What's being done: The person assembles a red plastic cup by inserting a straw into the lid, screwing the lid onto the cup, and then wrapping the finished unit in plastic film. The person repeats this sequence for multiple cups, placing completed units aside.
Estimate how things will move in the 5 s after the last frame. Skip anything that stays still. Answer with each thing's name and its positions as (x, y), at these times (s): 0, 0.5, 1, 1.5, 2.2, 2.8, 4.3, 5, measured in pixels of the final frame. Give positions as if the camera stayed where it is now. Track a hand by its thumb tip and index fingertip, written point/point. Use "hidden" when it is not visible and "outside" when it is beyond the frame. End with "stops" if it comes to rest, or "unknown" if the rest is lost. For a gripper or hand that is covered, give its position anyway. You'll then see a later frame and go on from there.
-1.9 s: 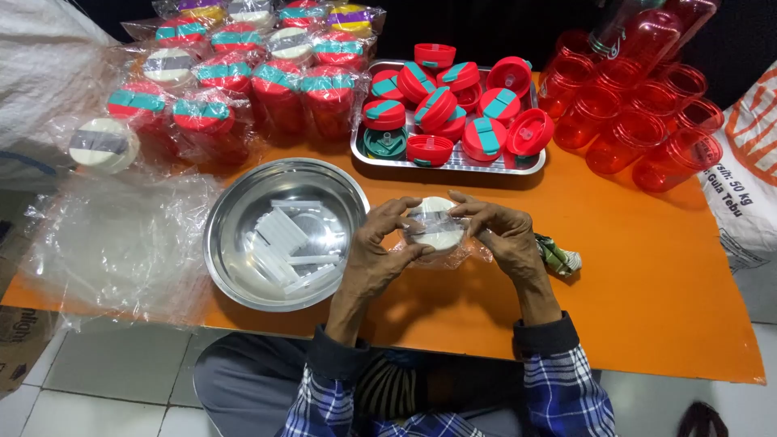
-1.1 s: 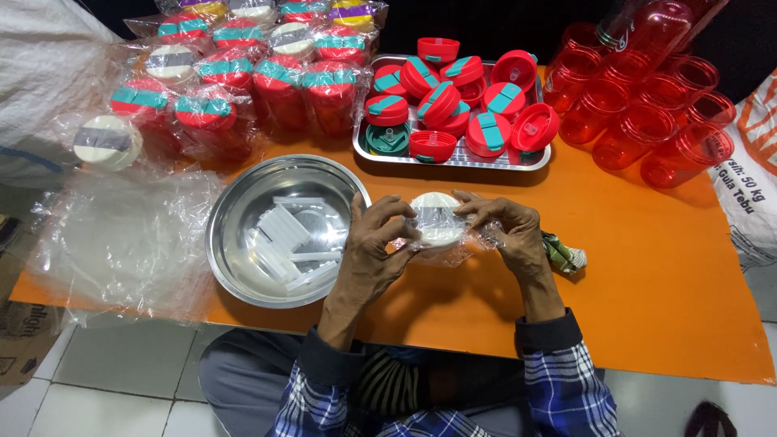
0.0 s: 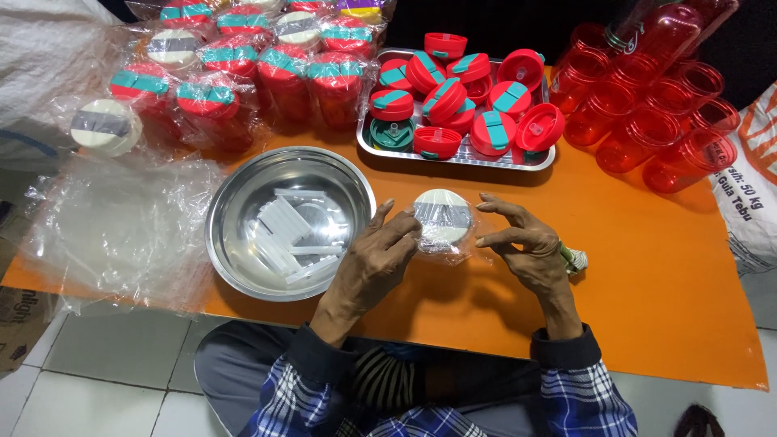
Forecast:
left hand: (422, 238)/(416, 245) (423, 239)/(416, 246) (427, 241)/(419, 248) (425, 264)/(419, 253) (462, 245)/(442, 186) (461, 248)/(445, 187) (420, 245)/(419, 146) (473, 246)/(444, 194)
right hand: (484, 238)/(476, 240) (501, 248)/(491, 224) (512, 245)/(460, 266) (457, 241)/(447, 259) (451, 245)/(434, 252) (466, 224)/(481, 242) (420, 241)/(421, 202) (447, 271)/(461, 188)

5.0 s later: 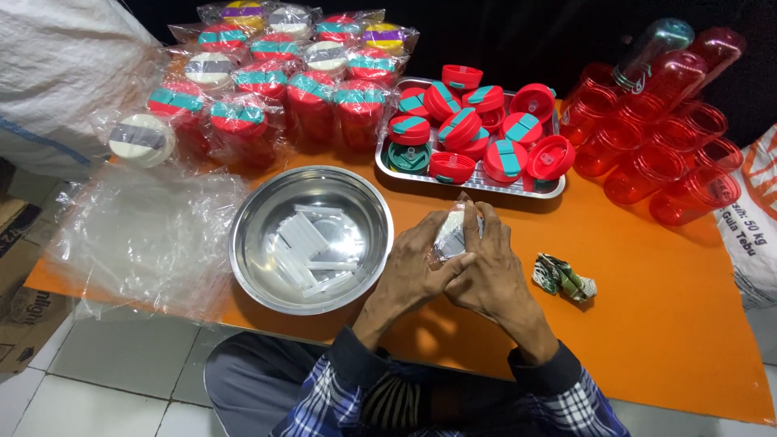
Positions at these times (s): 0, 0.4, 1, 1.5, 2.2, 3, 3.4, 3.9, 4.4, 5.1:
plastic-wrapped cup with white and gray lid: (456, 235) (458, 238) (458, 242) (460, 237) (451, 239) (344, 108) (297, 121) (307, 131) (299, 128) (299, 127)
left hand: (482, 259)/(455, 209) (469, 268)/(452, 212) (463, 272)/(442, 211) (445, 242)/(408, 183) (367, 288)/(384, 262) (308, 199)/(283, 142) (278, 177)/(288, 99) (296, 169)/(302, 115) (289, 150)/(298, 107) (282, 162)/(287, 111)
right hand: (455, 283)/(470, 204) (455, 281)/(467, 192) (453, 280)/(454, 206) (445, 275)/(465, 207) (432, 273)/(465, 208) (324, 140)/(359, 68) (290, 147)/(297, 91) (292, 155)/(310, 106) (311, 154)/(305, 103) (309, 157)/(306, 108)

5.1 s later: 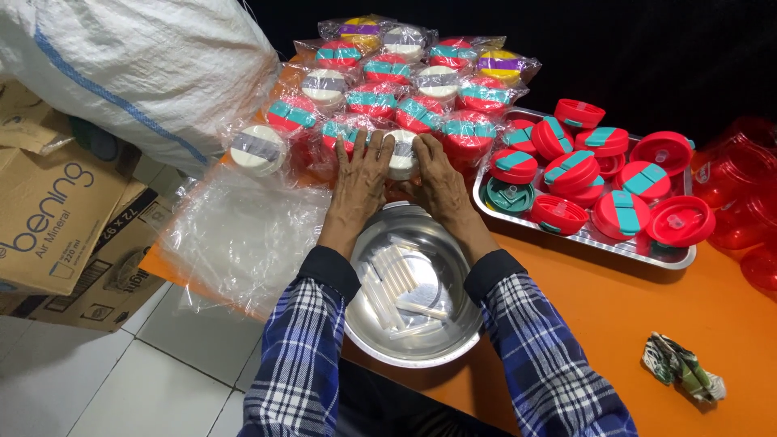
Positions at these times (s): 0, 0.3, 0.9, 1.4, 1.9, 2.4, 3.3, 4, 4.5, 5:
plastic-wrapped cup with white and gray lid: (401, 158) (400, 158) (399, 157) (400, 157) (405, 158) (397, 153) (386, 164) stops
left hand: (375, 187)/(390, 139) (373, 189)/(390, 139) (368, 185)/(388, 139) (374, 199)/(388, 138) (373, 198)/(391, 133) (425, 198)/(443, 160) (628, 345)/(616, 330) (647, 347)/(630, 355) (688, 333)/(683, 315) outside
right hand: (404, 187)/(411, 140) (406, 187)/(413, 141) (410, 186)/(410, 139) (406, 190)/(412, 131) (420, 201)/(430, 136) (507, 206)/(508, 199) (690, 326)/(696, 369) (673, 337)/(666, 364) (728, 342)/(742, 338) outside

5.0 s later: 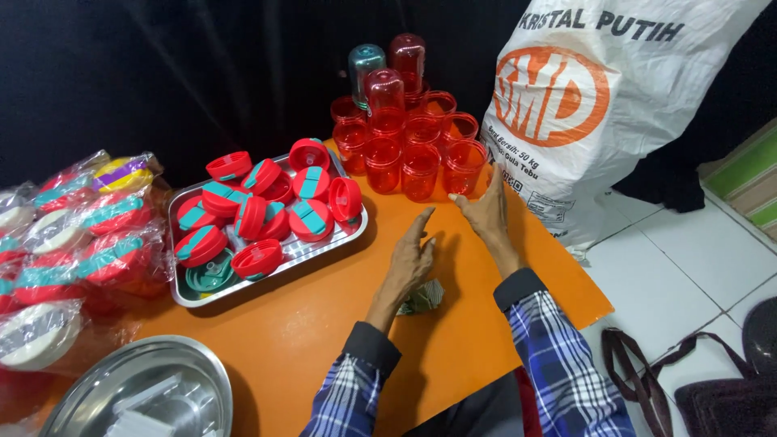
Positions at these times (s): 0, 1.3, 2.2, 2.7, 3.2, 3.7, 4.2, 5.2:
translucent red plastic cup: (463, 168) (413, 241) (319, 276) (279, 309) (269, 303) (283, 297) (279, 298) (273, 307)
green and white patterned cloth: (421, 297) (421, 297) (327, 379) (326, 314) (356, 291) (272, 276) (280, 305) (245, 324)
left hand: (431, 238)/(433, 205) (413, 253)/(370, 232) (324, 284)/(304, 260) (253, 307)/(268, 295) (237, 308)/(247, 279) (253, 295)/(255, 280) (223, 296)/(243, 290) (236, 295)/(245, 288)
right hand: (449, 198)/(497, 165) (403, 264)/(423, 228) (329, 383)/(326, 363) (339, 333)/(343, 315) (362, 283)/(381, 280) (283, 281)/(284, 279) (287, 322)/(288, 305) (223, 379)/(235, 309)

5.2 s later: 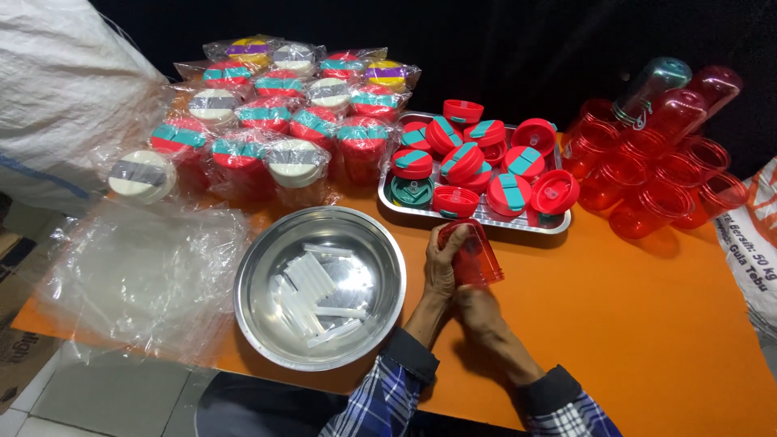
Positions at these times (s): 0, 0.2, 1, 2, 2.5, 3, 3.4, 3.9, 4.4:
left hand: (470, 227)/(465, 224) (451, 224)/(456, 225) (439, 219)/(450, 223) (471, 229)/(472, 219) (470, 229)/(467, 224) (464, 225)/(463, 226) (472, 226)/(473, 224) (465, 227)/(469, 220) (473, 227)/(473, 228)
right hand: (431, 286)/(453, 237) (431, 295)/(455, 246) (436, 300)/(446, 259) (446, 297)/(453, 251) (437, 297)/(453, 245) (436, 292)/(444, 291) (445, 292)/(456, 251) (443, 301)/(456, 250) (434, 294)/(457, 253)

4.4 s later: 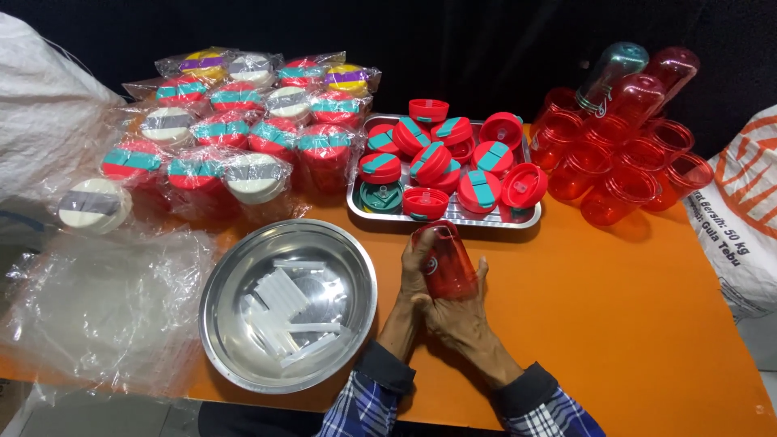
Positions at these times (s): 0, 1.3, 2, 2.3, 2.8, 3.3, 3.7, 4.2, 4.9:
translucent red plastic cup: (444, 260) (438, 251) (439, 255) (428, 249) (431, 250) (441, 252) (436, 249) (447, 251) (447, 253)
green and white patterned cloth: (447, 262) (475, 233) (461, 233) (449, 246) (449, 242) (462, 238) (457, 243) (468, 244) (461, 288)
left hand: (436, 230)/(438, 230) (417, 226)/(433, 225) (435, 237)/(445, 227) (421, 230)/(428, 223) (423, 231)/(435, 226) (432, 236)/(436, 227) (430, 233)/(433, 230) (454, 240)/(452, 223) (430, 236)/(446, 228)
right hand: (402, 300)/(424, 256) (489, 257)/(484, 236) (452, 275)/(446, 244) (445, 282)/(442, 251) (445, 277)/(442, 250) (457, 269)/(458, 240) (452, 274)/(454, 246) (472, 262)/(473, 235) (461, 256)/(449, 272)

